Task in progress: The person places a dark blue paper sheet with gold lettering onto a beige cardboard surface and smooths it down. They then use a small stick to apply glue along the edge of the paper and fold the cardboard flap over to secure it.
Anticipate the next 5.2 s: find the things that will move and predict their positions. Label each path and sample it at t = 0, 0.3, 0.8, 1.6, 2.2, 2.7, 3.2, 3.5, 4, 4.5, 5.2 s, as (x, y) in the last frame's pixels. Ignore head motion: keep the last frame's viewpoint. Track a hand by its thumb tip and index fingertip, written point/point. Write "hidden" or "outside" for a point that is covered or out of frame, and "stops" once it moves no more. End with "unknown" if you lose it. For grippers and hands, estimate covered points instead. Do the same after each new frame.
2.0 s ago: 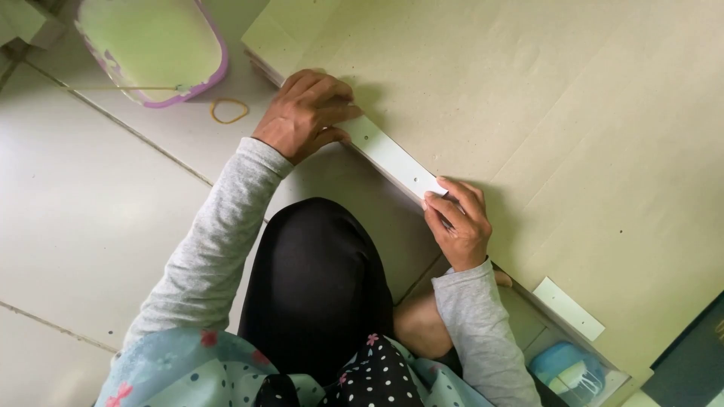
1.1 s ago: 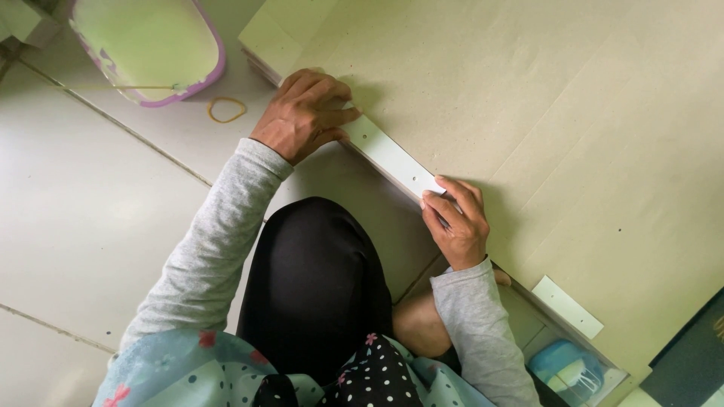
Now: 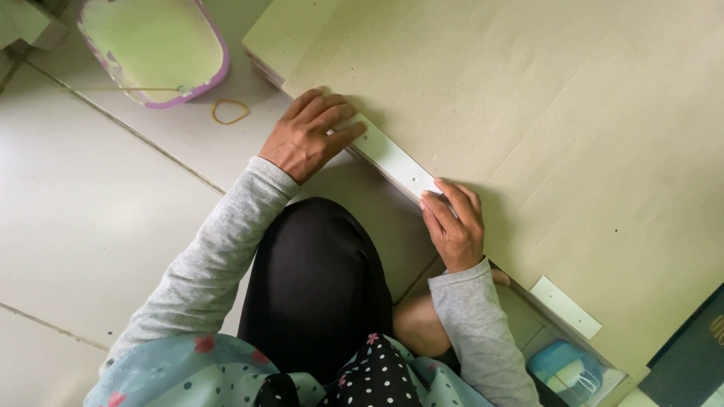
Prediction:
navy POLO paper sheet with beige back: (532, 124) (532, 124) (532, 124) (532, 124) (532, 124) (532, 124) (547, 130) (598, 162) (679, 162) (660, 194) (631, 188)
white cardboard strip with two holes: (389, 158) (390, 157) (391, 158) (385, 152) (388, 158) (385, 156) (386, 151) (419, 162) hidden hidden hidden
left hand: (356, 130)/(359, 128) (358, 138)/(362, 136) (359, 145)/(367, 141) (359, 145)/(362, 145) (358, 147)/(360, 144) (346, 135)/(358, 114) (304, 80)/(272, 68) (410, 91)/(409, 86) outside (575, 247)/(608, 209) (537, 215)/(563, 177)
right hand: (424, 200)/(424, 193) (423, 201)/(424, 193) (422, 202)/(422, 195) (382, 198)/(398, 164) (390, 210)/(412, 176) (391, 217)/(412, 176) (391, 201)/(408, 171) (405, 205)/(432, 176) (504, 254)/(516, 252) (542, 284)/(547, 283) (522, 271)/(515, 277)

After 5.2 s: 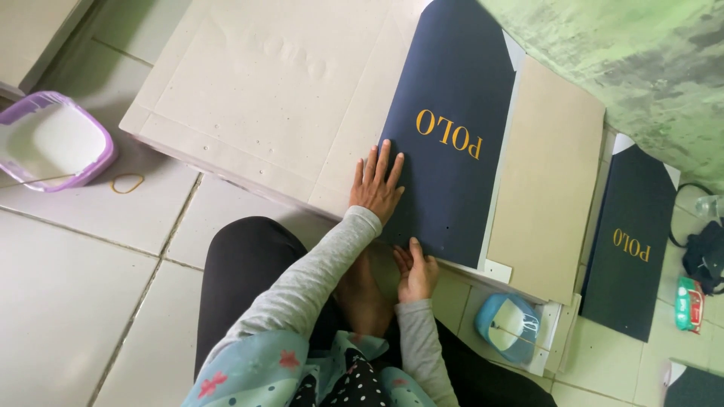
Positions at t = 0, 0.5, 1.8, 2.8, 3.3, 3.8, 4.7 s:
navy POLO paper sheet with beige back: (475, 153) (472, 150) (479, 140) (497, 154) (495, 157) (492, 162) (487, 164)
right hand: (414, 239)/(417, 249) (429, 236)/(425, 240) (382, 118)/(388, 87) (405, 79)/(417, 53) (410, 59)/(419, 39) (424, 20)/(431, 4) (404, 84)/(408, 70)

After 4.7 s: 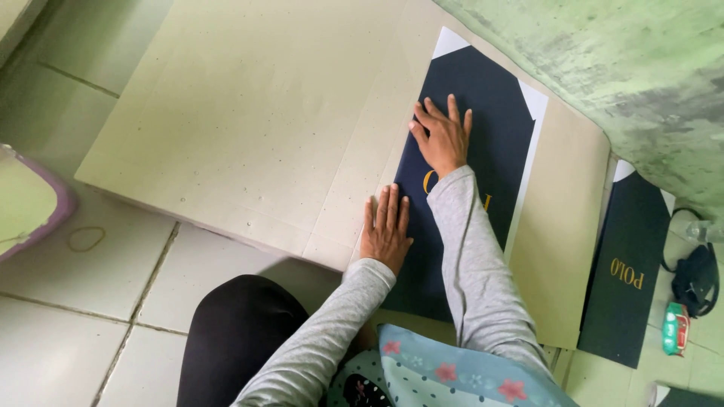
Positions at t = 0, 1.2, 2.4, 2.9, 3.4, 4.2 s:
navy POLO paper sheet with beige back: (492, 198) (494, 194) (494, 214) (497, 215) (506, 216) (432, 169)
left hand: (410, 242)/(406, 199) (377, 266)/(380, 232) (356, 273)/(349, 258) (353, 268)/(350, 257) (370, 251)/(350, 234) (261, 200)/(244, 176)
right hand: (411, 122)/(415, 104) (400, 157)/(403, 135) (364, 273)/(365, 251) (363, 298)/(361, 271) (368, 322)/(363, 300) (398, 274)/(414, 250)

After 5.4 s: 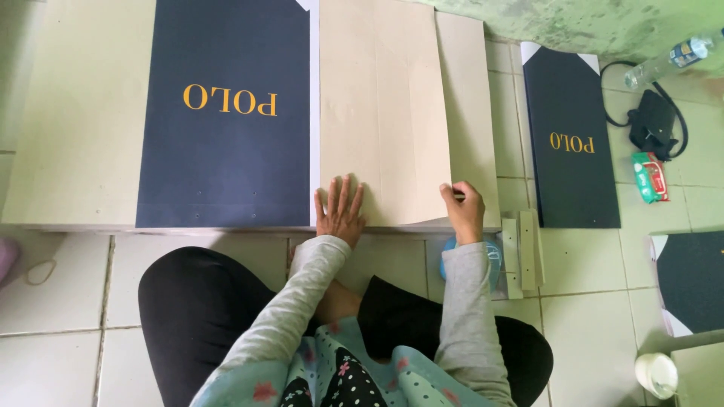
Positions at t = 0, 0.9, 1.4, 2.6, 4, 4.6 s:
navy POLO paper sheet with beige back: (288, 111) (255, 96) (253, 99) (257, 103) (257, 120) (257, 119)
left hand: (363, 219)/(362, 187) (303, 155)/(295, 146) (296, 165)/(278, 126) (327, 131)/(321, 99) (327, 136)/(319, 112) (328, 135)/(318, 111)
right hand: (442, 185)/(448, 188) (339, 135)/(347, 110) (332, 120)/(339, 89) (346, 129)/(356, 103) (354, 78)/(370, 55) (350, 63)/(368, 40)

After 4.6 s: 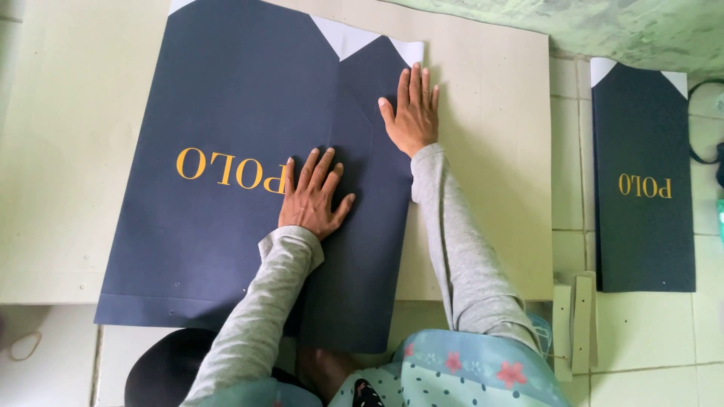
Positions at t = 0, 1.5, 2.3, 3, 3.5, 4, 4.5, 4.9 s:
navy POLO paper sheet with beige back: (267, 172) (267, 173) (265, 174) (262, 174) (271, 148) (270, 147) (270, 154) (270, 157)
left hand: (352, 197)/(340, 166) (354, 197)/(341, 163) (352, 197)/(341, 165) (330, 233)/(325, 192) (343, 196)/(333, 156) (343, 196)/(333, 157) (343, 202)/(332, 163) (343, 241)/(340, 199)
right hand: (382, 99)/(406, 70) (399, 74)/(418, 51) (382, 130)/(406, 107) (374, 184)/(399, 158) (380, 143)/(403, 117) (379, 191)/(402, 163) (378, 233)/(399, 202) (377, 230)/(399, 199)

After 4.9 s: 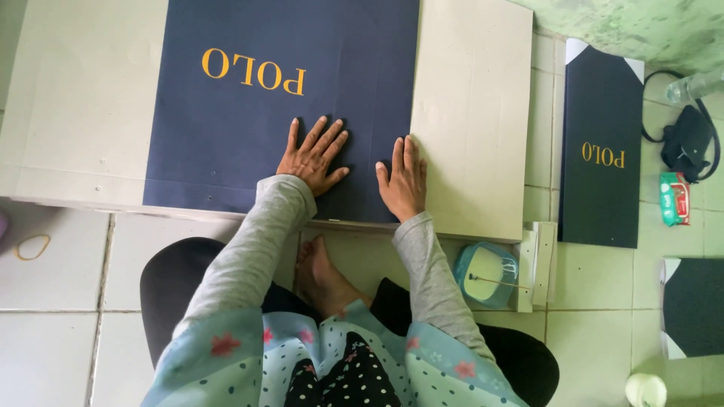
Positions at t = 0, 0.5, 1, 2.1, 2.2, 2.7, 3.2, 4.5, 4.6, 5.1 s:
navy POLO paper sheet with beige back: (285, 86) (283, 98) (282, 105) (284, 96) (285, 92) (286, 86) (302, 101) (374, 116) (372, 118) (364, 157)
left hand: (347, 171)/(347, 133) (348, 171)/(347, 133) (348, 172)/(347, 135) (349, 173)/(349, 135) (348, 174)/(348, 135) (350, 173)/(350, 133) (353, 202)/(333, 166) (292, 156)/(289, 124) (290, 134)/(289, 116) (229, 269)/(227, 266)
right hand: (378, 165)/(399, 140) (380, 192)/(399, 167) (379, 225)/(397, 198) (381, 204)/(398, 180) (383, 177)/(401, 156) (377, 183)/(397, 159) (393, 250)/(378, 216) (394, 223)/(406, 189) (395, 225)/(411, 191) (534, 275)/(535, 263)

